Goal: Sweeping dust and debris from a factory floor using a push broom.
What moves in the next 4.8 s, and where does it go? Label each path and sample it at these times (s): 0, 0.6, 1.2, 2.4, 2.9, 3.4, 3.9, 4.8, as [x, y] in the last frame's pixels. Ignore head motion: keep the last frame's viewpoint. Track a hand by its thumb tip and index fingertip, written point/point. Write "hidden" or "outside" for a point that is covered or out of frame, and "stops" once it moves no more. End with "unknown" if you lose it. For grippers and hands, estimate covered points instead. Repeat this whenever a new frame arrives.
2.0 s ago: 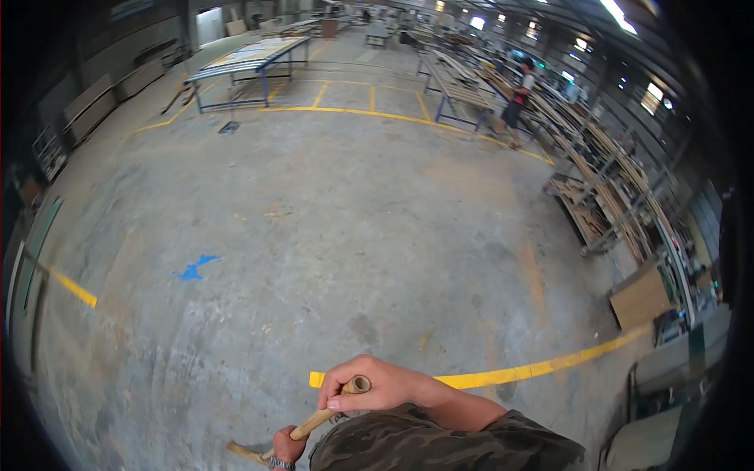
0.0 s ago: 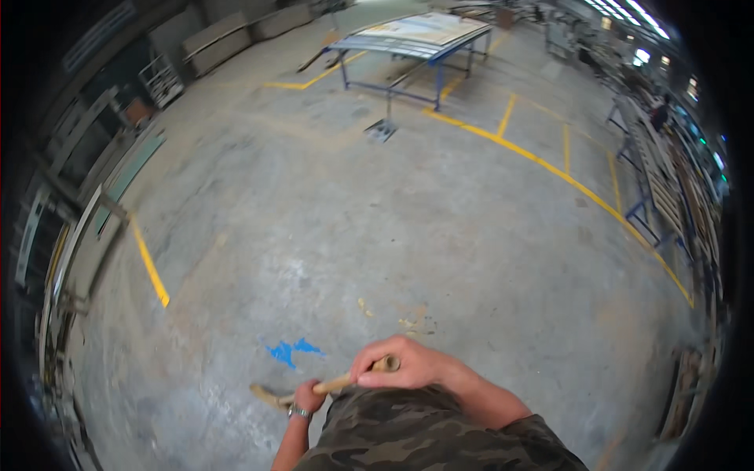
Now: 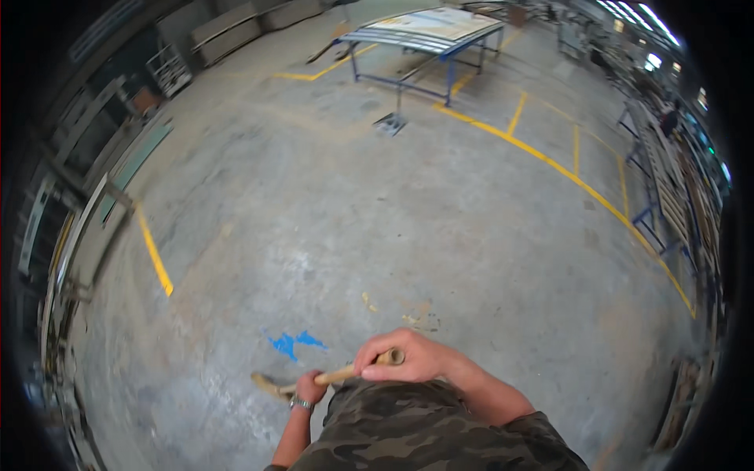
straw broom with bamboo handle: [326, 378] [353, 233] [507, 185] [455, 151] [535, 158] [493, 133] [448, 112] [558, 135]
left hand: [328, 382]/[324, 378] [352, 260]/[354, 256] [517, 229]/[519, 228] [450, 183]/[452, 182] [542, 216]/[544, 214] [479, 169]/[478, 168] [436, 140]/[432, 141] [555, 188]/[556, 188]
right hand: [368, 375]/[363, 372] [418, 195]/[416, 194] [529, 134]/[545, 148] [518, 122]/[518, 125] [538, 84]/[544, 88] [551, 116]/[549, 118] [486, 86]/[481, 88] [557, 72]/[560, 76]

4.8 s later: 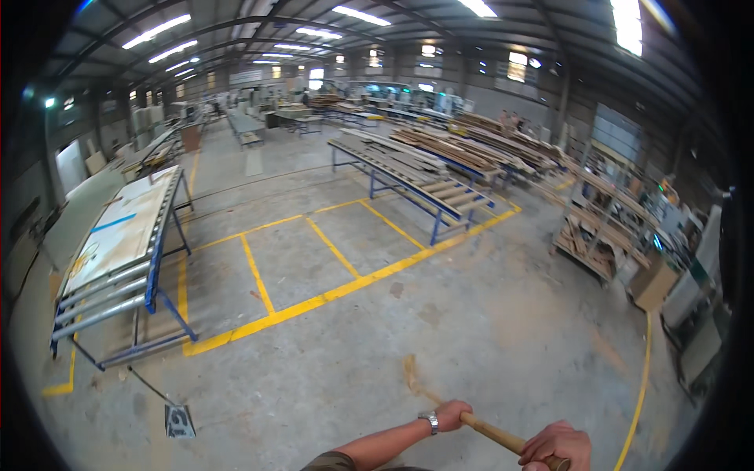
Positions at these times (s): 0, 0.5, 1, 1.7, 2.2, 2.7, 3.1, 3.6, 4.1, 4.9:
straw broom with bamboo handle: [468, 419] [357, 451] [343, 444] [413, 442] [315, 437] [453, 382] [473, 350] [310, 344] [379, 319] [391, 289]
left hand: [466, 420]/[466, 419] [353, 457]/[346, 453] [319, 460]/[313, 457] [424, 439]/[425, 438] [307, 450]/[308, 448] [447, 397]/[451, 395] [475, 374]/[477, 372] [299, 372]/[301, 371] [379, 346]/[381, 346] [373, 322]/[376, 320]
right hand: [537, 460]/[545, 459] [458, 434]/[454, 431] [377, 424]/[374, 425] outside [383, 421]/[379, 419] [554, 364]/[555, 367] [548, 351]/[546, 339] [374, 313]/[370, 314] [445, 292]/[447, 295] [444, 263]/[447, 264]

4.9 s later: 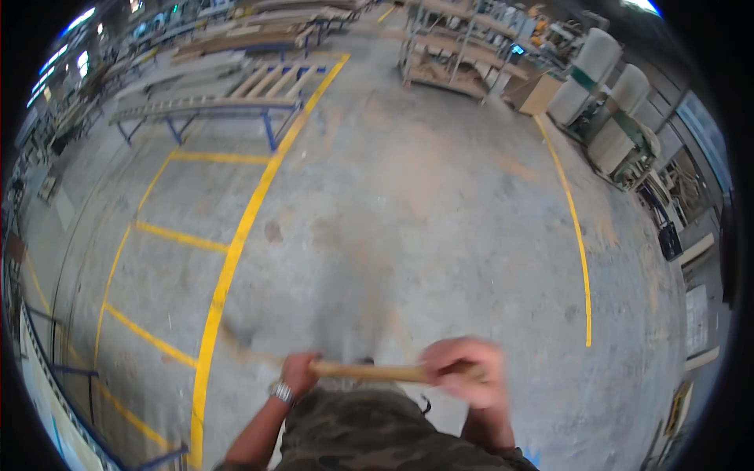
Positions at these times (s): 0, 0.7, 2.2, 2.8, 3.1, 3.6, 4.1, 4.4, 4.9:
straw broom with bamboo handle: [325, 369] [280, 297] [380, 349] [299, 428] [309, 355] [310, 384] [333, 386] [361, 308] [339, 417]
left hand: [318, 370]/[318, 363] [293, 314]/[292, 312] [387, 350]/[394, 351] [297, 445]/[296, 448] [302, 369]/[307, 375] [311, 383]/[313, 389] [326, 409]/[329, 411] [358, 311]/[361, 317] [338, 421]/[339, 427]
right hand: [443, 388]/[439, 370] [339, 247]/[339, 245] outside unknown

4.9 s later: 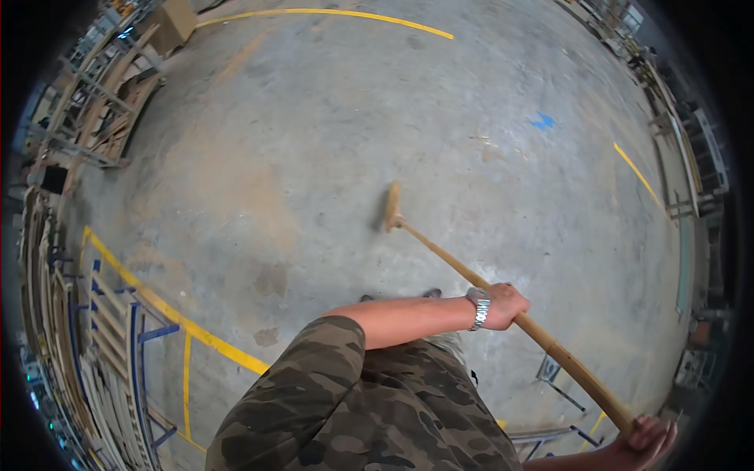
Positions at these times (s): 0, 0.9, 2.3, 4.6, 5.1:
straw broom with bamboo handle: [520, 319] [450, 195] [522, 145] [461, 76] [442, 88]
left hand: [508, 314]/[514, 314] [417, 209]/[422, 207] [504, 167]/[506, 166] [484, 116]/[483, 112] [502, 96]/[503, 93]
right hand: [666, 432]/[670, 416] [564, 216]/[562, 212] [658, 177]/[656, 170] [606, 63]/[595, 64] unknown

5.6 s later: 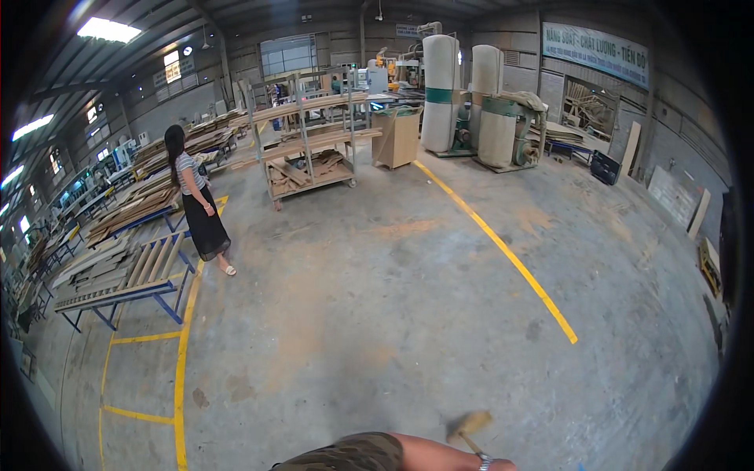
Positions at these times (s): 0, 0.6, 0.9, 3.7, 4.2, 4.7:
straw broom with bamboo handle: [476, 449] [471, 431] [546, 447] [380, 323] [395, 326] [411, 225]
left hand: outside [511, 470]/[514, 466] [540, 470]/[545, 466] [422, 305]/[422, 300] [394, 355]/[391, 361] [404, 254]/[404, 252]

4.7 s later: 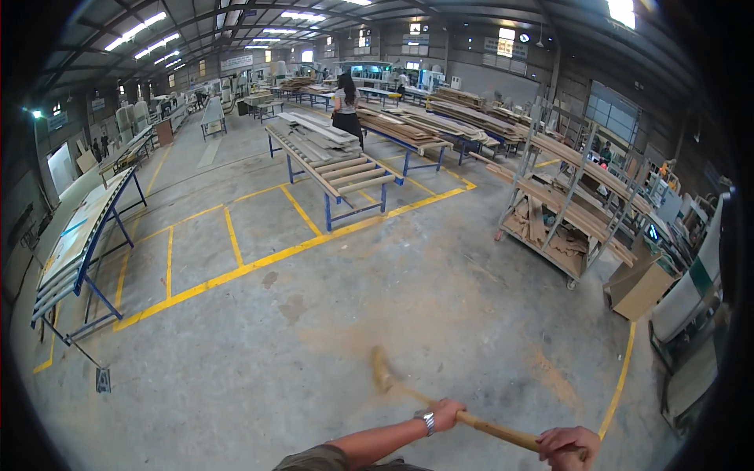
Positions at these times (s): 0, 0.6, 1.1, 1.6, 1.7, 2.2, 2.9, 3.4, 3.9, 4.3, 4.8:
straw broom with bamboo handle: [467, 418] [418, 443] [509, 422] [491, 412] [450, 412] [272, 391] [415, 319] [398, 308] [359, 346] [474, 325] [449, 313]
left hand: [456, 417]/[460, 415] [395, 451]/[398, 445] [501, 432]/[505, 432] [470, 416]/[472, 415] [438, 418]/[437, 417] [278, 407]/[271, 408] [423, 338]/[424, 337] [410, 339]/[405, 338] [358, 372]/[357, 372] [480, 352]/[482, 351] [454, 343]/[449, 339]
right hand: [559, 452]/[555, 449] [537, 444]/[531, 441] [631, 423]/[626, 425] [613, 434]/[616, 411] [590, 413]/[588, 395] [322, 346]/[317, 347] [465, 302]/[462, 306] [472, 300]/[476, 298] [442, 316]/[439, 320] [540, 287]/[544, 298] [560, 272]/[555, 280]

